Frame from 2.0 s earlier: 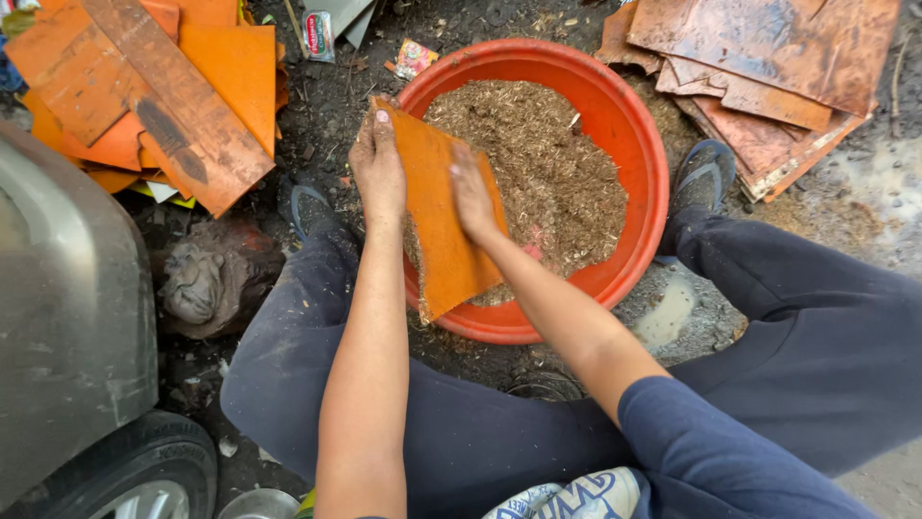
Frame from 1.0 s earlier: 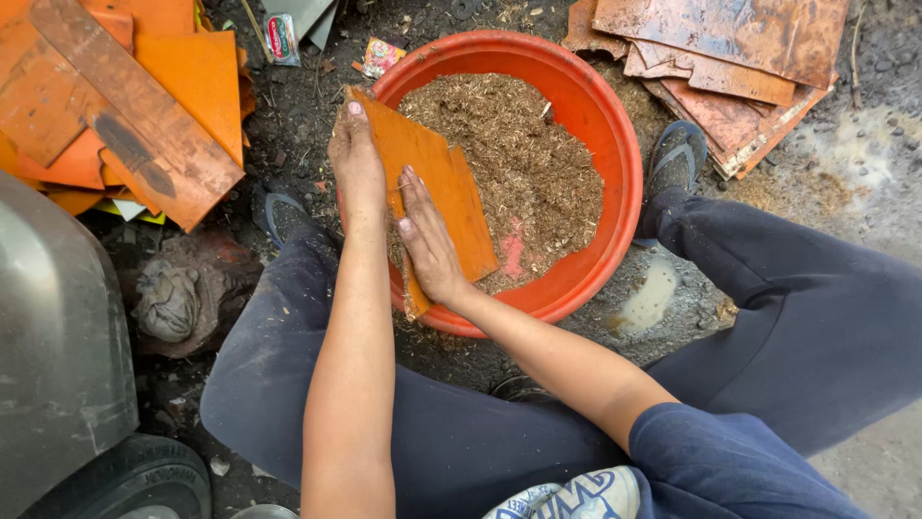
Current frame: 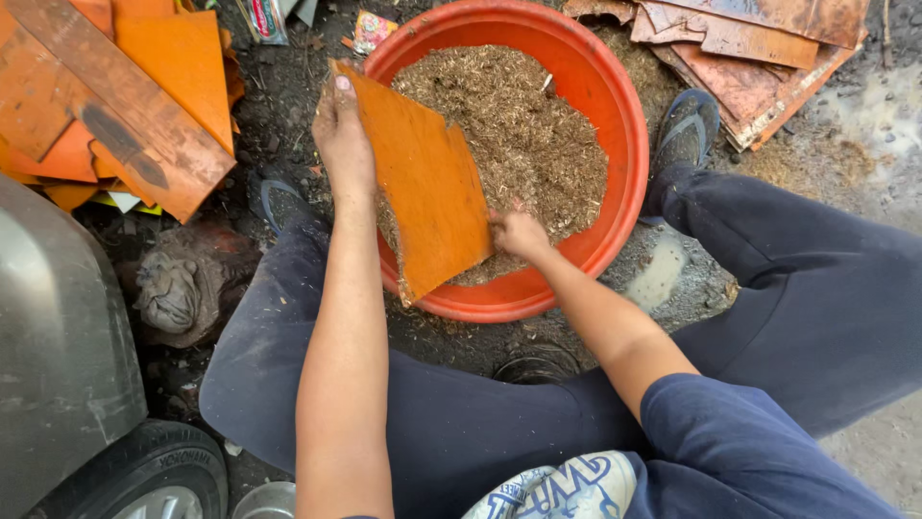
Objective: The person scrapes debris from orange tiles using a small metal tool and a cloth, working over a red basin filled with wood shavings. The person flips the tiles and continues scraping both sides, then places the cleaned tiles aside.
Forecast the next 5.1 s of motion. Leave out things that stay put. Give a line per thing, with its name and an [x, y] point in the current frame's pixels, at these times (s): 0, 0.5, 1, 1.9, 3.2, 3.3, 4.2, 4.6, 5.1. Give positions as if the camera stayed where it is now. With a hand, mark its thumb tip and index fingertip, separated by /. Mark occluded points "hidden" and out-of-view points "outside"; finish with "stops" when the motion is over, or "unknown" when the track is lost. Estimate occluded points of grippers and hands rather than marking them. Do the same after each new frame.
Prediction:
orange tile with chipped edge: [419, 182] [423, 186] [422, 188] [429, 190] [433, 203] [447, 216] [496, 158] [450, 177] [401, 138]
left hand: [345, 90]/[357, 81] [345, 88]/[360, 83] [351, 85]/[358, 71] [333, 90]/[345, 74] [358, 73]/[371, 92] [372, 76]/[386, 105] outside/[423, 24] [437, 163]/[443, 124] [385, 128]/[380, 154]
right hand: [493, 237]/[494, 218] [479, 290]/[488, 271] [453, 183]/[442, 176] [471, 159]/[475, 140] [569, 149]/[528, 168] [548, 162]/[536, 185] [574, 147]/[566, 144] [501, 131]/[443, 120] [519, 156]/[504, 145]

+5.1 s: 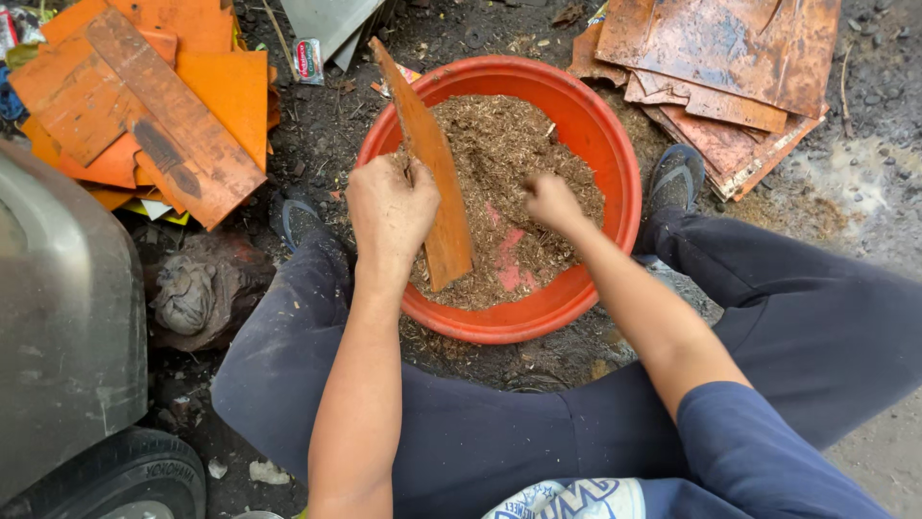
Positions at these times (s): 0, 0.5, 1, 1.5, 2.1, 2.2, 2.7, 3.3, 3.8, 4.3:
orange tile with chipped edge: [432, 170] [443, 156] [439, 156] [414, 182] [415, 179] [415, 177] [419, 183] [419, 169] stops
left hand: [418, 161]/[412, 183] [426, 150]/[423, 166] [433, 152]/[425, 168] [380, 147]/[376, 137] [376, 167]/[381, 159] [377, 163]/[381, 154] [383, 154]/[383, 141] [387, 156]/[383, 135] [383, 160]/[381, 139] [396, 166]/[394, 147]
right hand: [533, 196]/[519, 185] [497, 238]/[499, 202] [486, 315]/[493, 301] [449, 165]/[438, 166] [412, 184]/[414, 149] [411, 159]/[416, 128] [407, 179]/[409, 144] [423, 240]/[422, 206] [414, 228]/[413, 188] [414, 162]/[412, 125]

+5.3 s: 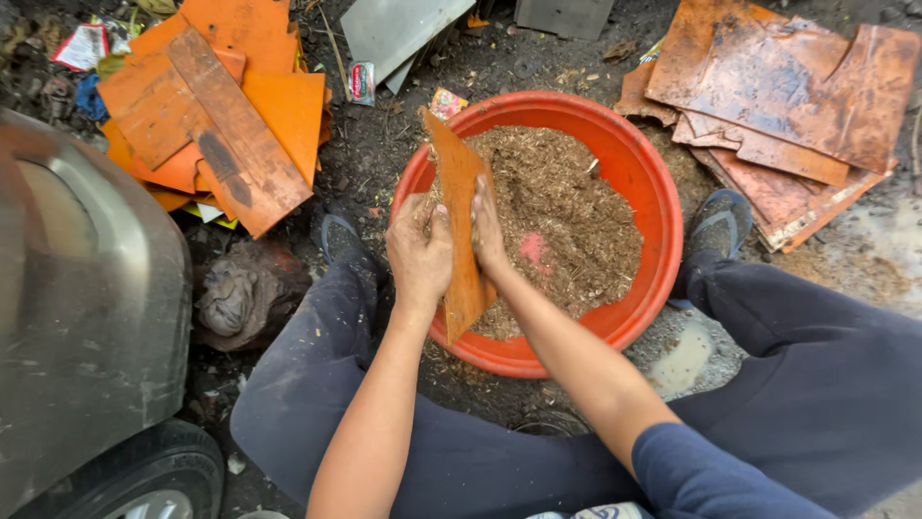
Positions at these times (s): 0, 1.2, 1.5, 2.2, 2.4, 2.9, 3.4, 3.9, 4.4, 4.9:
orange tile with chipped edge: [460, 219] [472, 207] [472, 220] [470, 216] [477, 209] [470, 203] [466, 203] [459, 211] [453, 223] [453, 197]
left hand: [439, 208]/[437, 197] [463, 214]/[459, 208] [452, 209]/[441, 194] [435, 184]/[437, 178] [442, 183]/[443, 173] [447, 176]/[446, 163] [437, 180]/[439, 167] [427, 191]/[426, 179] [411, 185]/[412, 176] [422, 186]/[411, 166]
right hand: [478, 194]/[477, 168] [465, 99]/[451, 75] [497, 240]/[498, 226] [530, 272]/[521, 273] [488, 176]/[483, 151] [494, 193]/[495, 176] [500, 248]/[504, 234] [486, 235]/[490, 208] [518, 342]/[519, 331] [447, 266]/[450, 222]

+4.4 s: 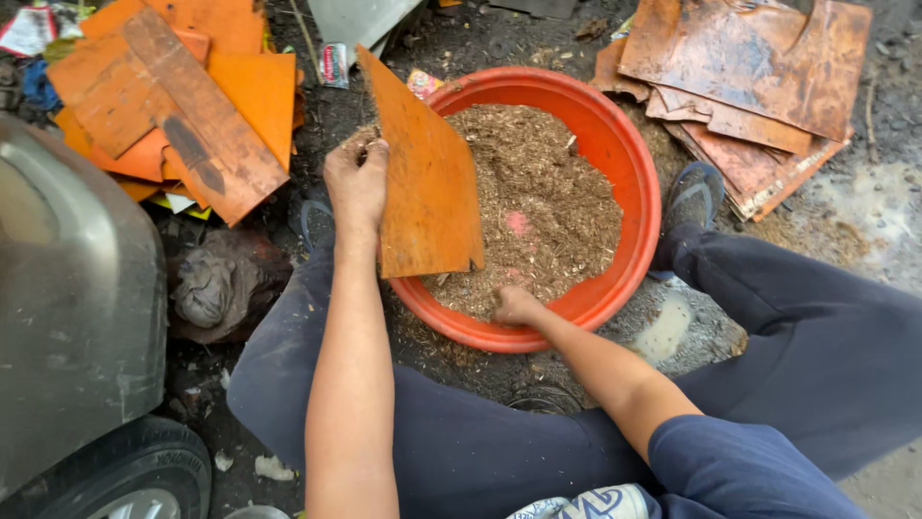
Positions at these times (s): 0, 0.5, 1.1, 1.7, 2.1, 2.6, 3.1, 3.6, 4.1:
orange tile with chipped edge: [421, 176] [421, 149] [428, 159] [434, 156] [442, 164] [429, 171] [436, 165] stops
left hand: [377, 135]/[378, 126] [388, 137]/[377, 116] [391, 147]/[360, 123] [402, 150]/[367, 125] [404, 156]/[376, 131] [403, 160]/[397, 143] [407, 157]/[402, 139] [404, 164]/[403, 149] [411, 152]/[408, 136]
right hand: [489, 307]/[490, 297] [415, 214]/[417, 172] [425, 227]/[428, 192] [437, 216]/[438, 183] [441, 222]/[445, 190] [421, 201]/[419, 158] [426, 212]/[427, 169] [423, 213]/[420, 172] [474, 222]/[476, 201]

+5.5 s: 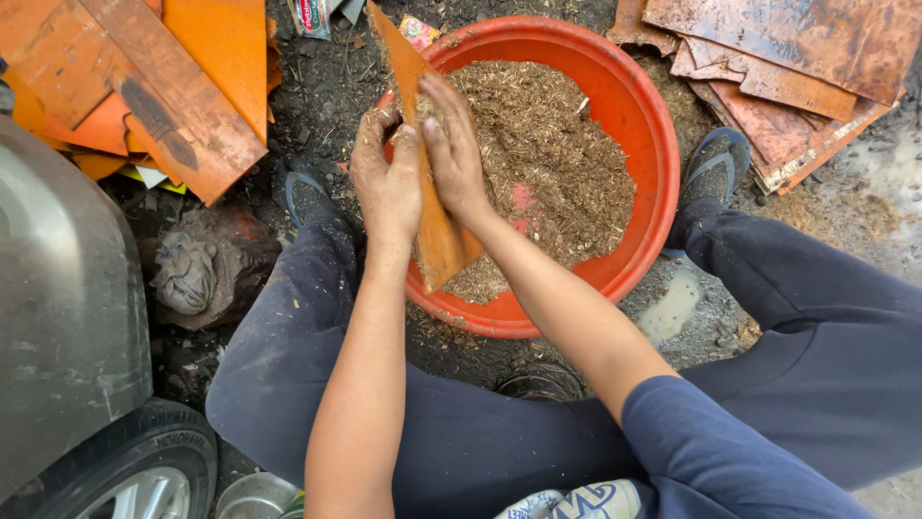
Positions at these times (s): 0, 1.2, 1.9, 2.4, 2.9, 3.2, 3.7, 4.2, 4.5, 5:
orange tile with chipped edge: [431, 151] [442, 156] [465, 109] [692, 89] [560, 114] [569, 123] [515, 110] [496, 112] [499, 105] [526, 146]
left hand: [407, 130]/[393, 100] [404, 138]/[402, 119] [441, 60]/[437, 46] [454, 105]/[451, 116] [453, 183]/[450, 185] [453, 190]/[444, 197] [425, 182]/[419, 173] [429, 197]/[422, 191] [427, 187]/[421, 169] [416, 170]/[441, 148]
right hand: [437, 119]/[432, 86] [455, 193]/[455, 160] [475, 250]/[495, 178] [690, 154]/[698, 133] [604, 160]/[604, 141] [591, 172]/[593, 160] [568, 162]/[555, 161] [551, 168]/[545, 168] [554, 149]/[550, 151] [622, 130]/[608, 126]

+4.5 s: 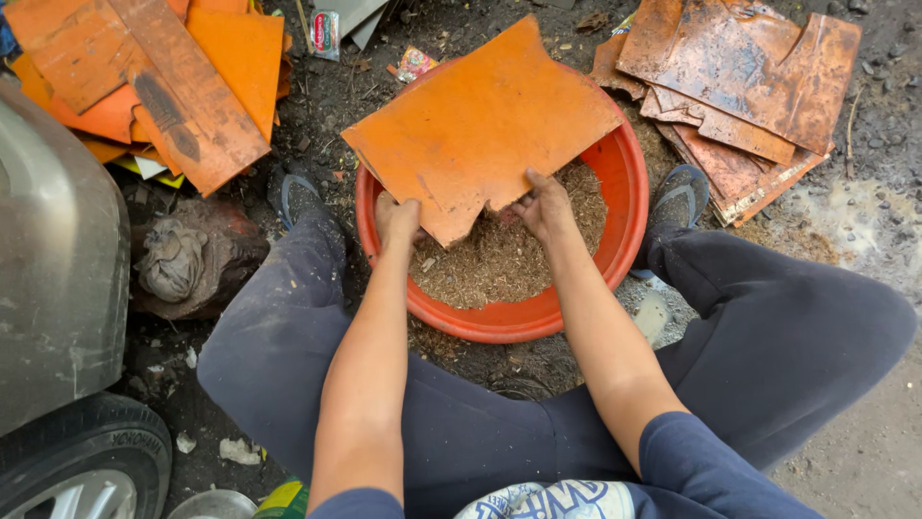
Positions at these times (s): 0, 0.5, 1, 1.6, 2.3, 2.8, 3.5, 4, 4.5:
orange tile with chipped edge: [481, 130] [496, 145] [472, 169] [434, 145] [428, 156] [434, 149] [443, 141] [444, 149] [441, 156]
left hand: [413, 196]/[409, 182] [401, 150]/[421, 129] [444, 167]/[453, 141] [417, 144]/[390, 121] [431, 149]/[415, 124] [428, 145]/[409, 124] [407, 139]/[375, 115] [410, 150]/[380, 134] [413, 151]/[385, 132]
right hand: [528, 169]/[525, 174] [580, 144]/[569, 142] [465, 298]/[479, 258] [578, 71]/[564, 85] [486, 161]/[505, 126] [483, 166]/[523, 102] [563, 249]/[562, 223] [568, 154]/[564, 135] [544, 159]/[541, 155]

